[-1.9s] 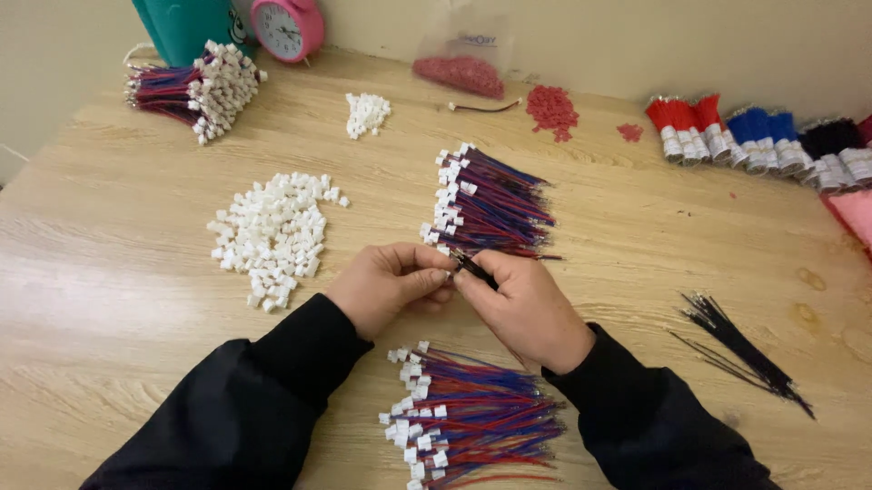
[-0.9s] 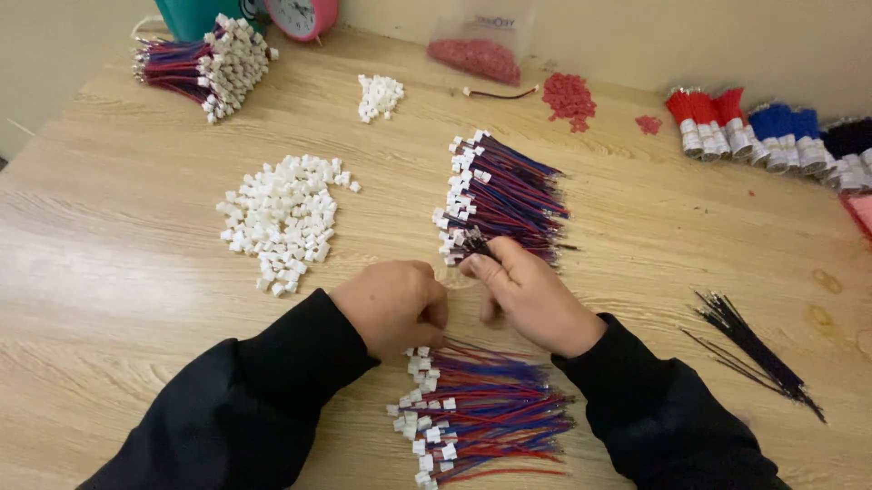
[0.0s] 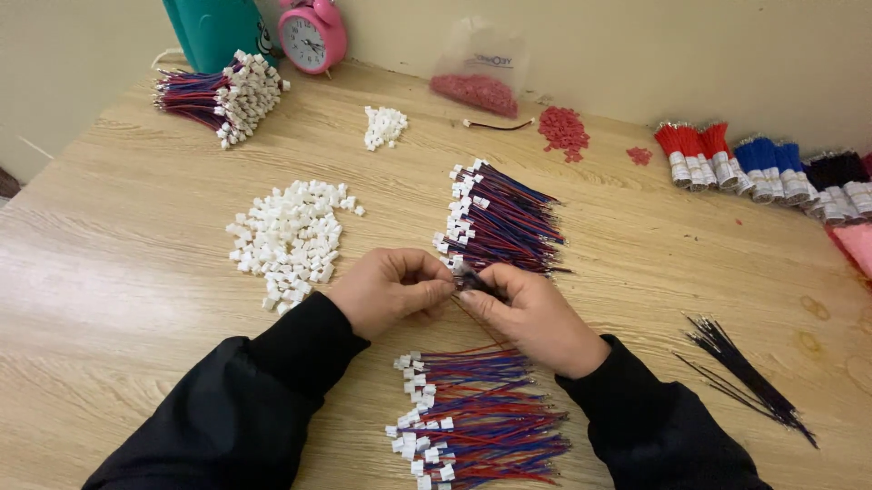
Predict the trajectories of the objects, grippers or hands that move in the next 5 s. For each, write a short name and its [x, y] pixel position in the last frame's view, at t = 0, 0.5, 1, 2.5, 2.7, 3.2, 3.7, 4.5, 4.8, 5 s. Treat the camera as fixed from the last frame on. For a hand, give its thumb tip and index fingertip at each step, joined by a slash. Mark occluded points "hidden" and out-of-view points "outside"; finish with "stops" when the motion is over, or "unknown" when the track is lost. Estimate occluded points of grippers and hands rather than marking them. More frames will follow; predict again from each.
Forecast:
small bunch of black wires: [480, 283] [495, 274] [495, 275] [518, 245] [477, 298] [473, 324] [487, 268] [504, 278] stops
white connector with wires: hidden hidden hidden hidden hidden [427, 348] [449, 303] [466, 288] stops
left hand: [450, 290]/[451, 282] [441, 282]/[451, 272] [443, 284]/[452, 275] [444, 274]/[454, 259] [424, 289]/[429, 269] [420, 357]/[428, 340] [442, 310]/[455, 292] [453, 280]/[462, 277] [447, 283]/[458, 273] [447, 283]/[457, 274]
right hand: [467, 293]/[467, 297] [477, 283]/[473, 281] [475, 285]/[472, 283] [505, 259]/[501, 263] [480, 305]/[482, 317] [471, 336]/[481, 348] [498, 277]/[493, 296] [480, 278]/[475, 279] [484, 280]/[480, 287] [487, 283]/[485, 291]

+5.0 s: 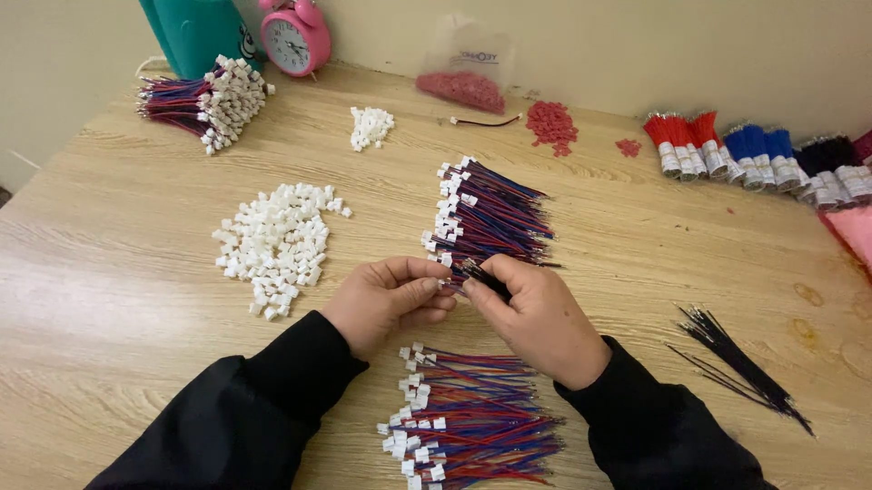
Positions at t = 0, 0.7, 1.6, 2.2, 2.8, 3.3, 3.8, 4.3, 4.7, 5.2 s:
small bunch of black wires: [488, 279] [485, 279] [485, 279] [455, 351] [466, 285] [462, 289] [478, 280] [482, 285] stops
left hand: [435, 284]/[446, 274] [437, 285]/[446, 274] [438, 285]/[443, 275] [436, 288]/[445, 271] [444, 302]/[449, 290] [449, 301]/[449, 293] [446, 297]/[448, 292] [431, 292]/[441, 285] stops
right hand: [473, 283]/[472, 291] [471, 284]/[478, 294] [471, 280]/[466, 285] [442, 366]/[471, 361] [467, 296]/[467, 316] [465, 294]/[461, 308] [465, 286]/[460, 290] [472, 287]/[466, 294] [466, 288]/[464, 293] [460, 290]/[464, 293]

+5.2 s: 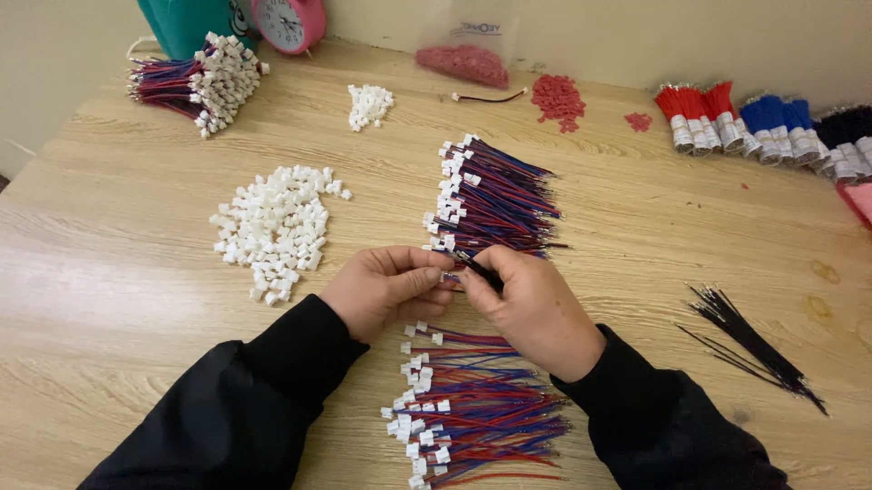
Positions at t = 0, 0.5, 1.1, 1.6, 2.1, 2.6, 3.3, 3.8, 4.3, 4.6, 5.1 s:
small bunch of black wires: [484, 272] [476, 274] [468, 308] [472, 304] [498, 275] [498, 268] [463, 279] [485, 272] [489, 270] [487, 267] [478, 277]
white connector with wires: hidden hidden [434, 329] [434, 329] [440, 326] [429, 317] [445, 289] [453, 281] stops
left hand: [438, 274]/[447, 267] [442, 280]/[451, 272] [435, 267]/[442, 252] [432, 337]/[440, 315] [429, 326]/[433, 324] [422, 320]/[427, 314] [441, 290]/[446, 281] [440, 285]/[447, 275] [436, 276]/[447, 266] [438, 273]/[446, 268] [441, 273]/[448, 274]
right hand: [464, 273]/[467, 276] [457, 277]/[461, 280] [467, 323]/[484, 315] [461, 315]/[467, 312] [487, 284]/[493, 283] [489, 279]/[485, 262] [460, 289]/[456, 300] [465, 279]/[463, 284] [465, 282]/[467, 281] [465, 279]/[468, 279] [459, 277]/[466, 280]

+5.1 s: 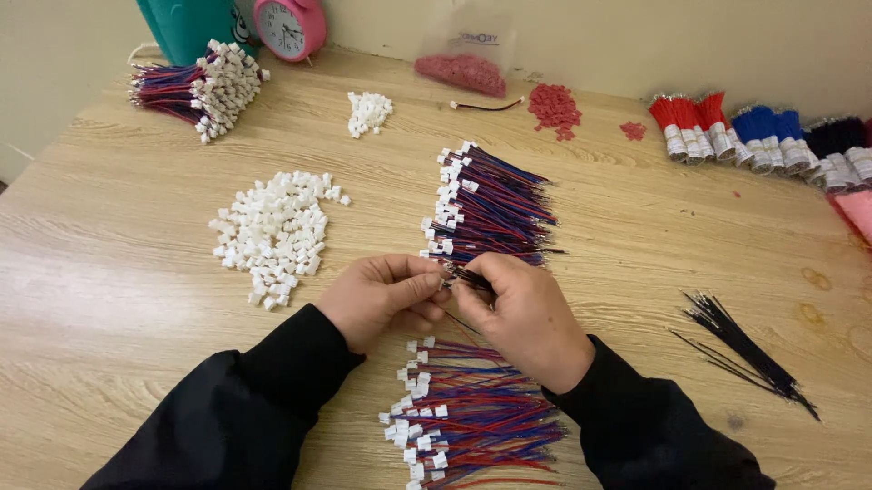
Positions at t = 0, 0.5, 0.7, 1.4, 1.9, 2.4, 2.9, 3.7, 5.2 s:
small bunch of black wires: [474, 282] [501, 235] [465, 262] [474, 264] [466, 275] [485, 272] [483, 272] [485, 251] [499, 272]
white connector with wires: hidden hidden hidden hidden hidden hidden hidden [436, 344] [450, 279]
left hand: [438, 278]/[445, 278] [433, 264]/[433, 242] [430, 257]/[427, 239] [439, 270]/[443, 265] [447, 280]/[448, 276] [433, 267]/[445, 263] [437, 270]/[448, 266] [431, 260]/[437, 252] [441, 268]/[446, 267]
right hand: [455, 281]/[462, 284] [493, 236]/[486, 236] [464, 270]/[464, 269] [477, 270]/[472, 281] [474, 282]/[466, 292] [464, 279]/[465, 278] [470, 280]/[468, 280] [491, 258]/[481, 253] [471, 281]/[472, 280]

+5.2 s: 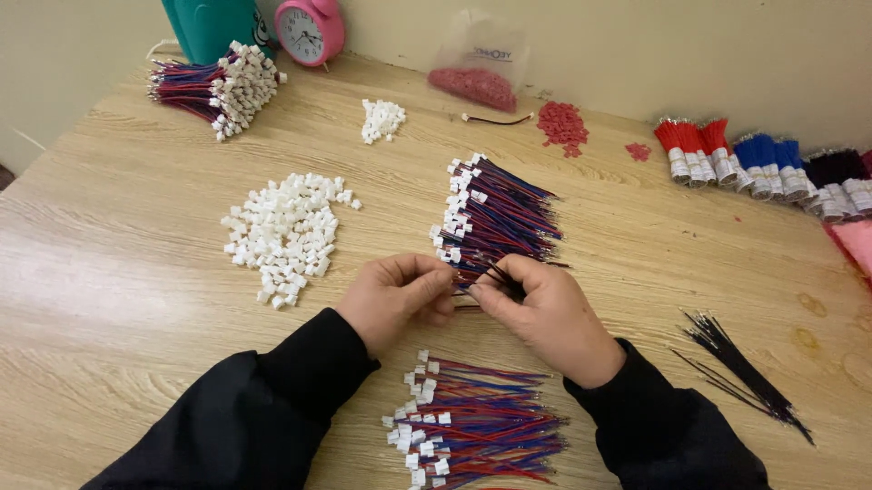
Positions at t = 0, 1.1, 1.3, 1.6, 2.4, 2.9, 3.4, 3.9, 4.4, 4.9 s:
small bunch of black wires: [505, 282] [488, 289] [487, 289] [485, 286] [489, 283] [488, 286] [486, 286] [486, 261] [478, 297] [483, 248]
pile of red, blue and black wire connectors: [499, 219] [499, 219] [499, 219] [499, 219] [499, 219] [499, 219] [499, 219] [499, 219] [499, 219] [500, 198]
pile of red and blue wire connectors: [471, 422] [471, 422] [471, 422] [471, 422] [471, 422] [471, 422] [471, 422] [471, 422] [471, 422] [490, 415]
left hand: [447, 274]/[452, 274] [451, 273]/[454, 285] [454, 276]/[454, 287] [452, 272]/[452, 281] [446, 268]/[452, 279] [450, 273]/[453, 284] [452, 276]/[455, 283] [459, 268]/[458, 273] [423, 297]/[430, 277] [489, 482]/[489, 382]
right hand: [478, 289]/[478, 288] [477, 297]/[486, 304] [478, 298]/[488, 303] [478, 292]/[479, 299] [478, 287]/[482, 295] [478, 293]/[485, 299] [479, 290]/[483, 296] [488, 263]/[483, 270] [484, 312]/[479, 299] [483, 255]/[499, 266]

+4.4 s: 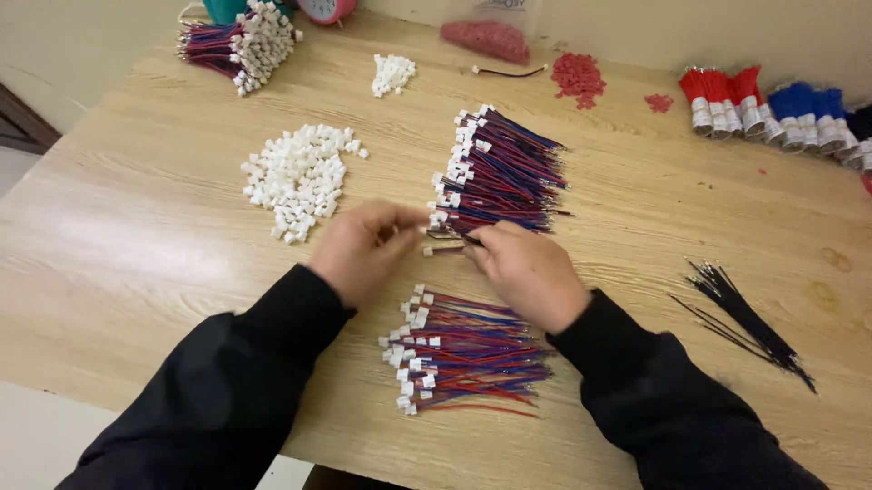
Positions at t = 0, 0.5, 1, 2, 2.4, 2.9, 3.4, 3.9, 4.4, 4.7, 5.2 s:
small bunch of black wires: [470, 238] [479, 194] [487, 183] [473, 211] [468, 211] [467, 201] [499, 200] [500, 199] [498, 199] [493, 201] [496, 171]
pile of red, blue and black wire connectors: [501, 173] [500, 148] stops
pile of red and blue wire connectors: [465, 350] [475, 343] [465, 283] stops
white connector with wires: hidden hidden hidden [449, 238] [448, 231] [460, 211] [461, 212] [459, 206] [460, 204] [461, 206] [451, 186]
left hand: [418, 237]/[425, 219] [468, 398]/[474, 312] [451, 258]/[448, 203] [443, 236]/[446, 229] [439, 236]/[445, 221] [456, 214]/[460, 202] [454, 208]/[458, 202] [447, 203]/[452, 191] [449, 202]/[451, 187] [451, 200]/[452, 184] [445, 187]/[444, 173]
right hand: [474, 251]/[472, 242] [478, 200]/[495, 213] [497, 193]/[492, 188] [478, 218]/[473, 217] [474, 219]/[469, 223] [474, 208]/[465, 211] [477, 203]/[478, 201] [476, 206]/[479, 208] [476, 203]/[479, 208] [472, 205]/[475, 209] [496, 170]/[493, 171]

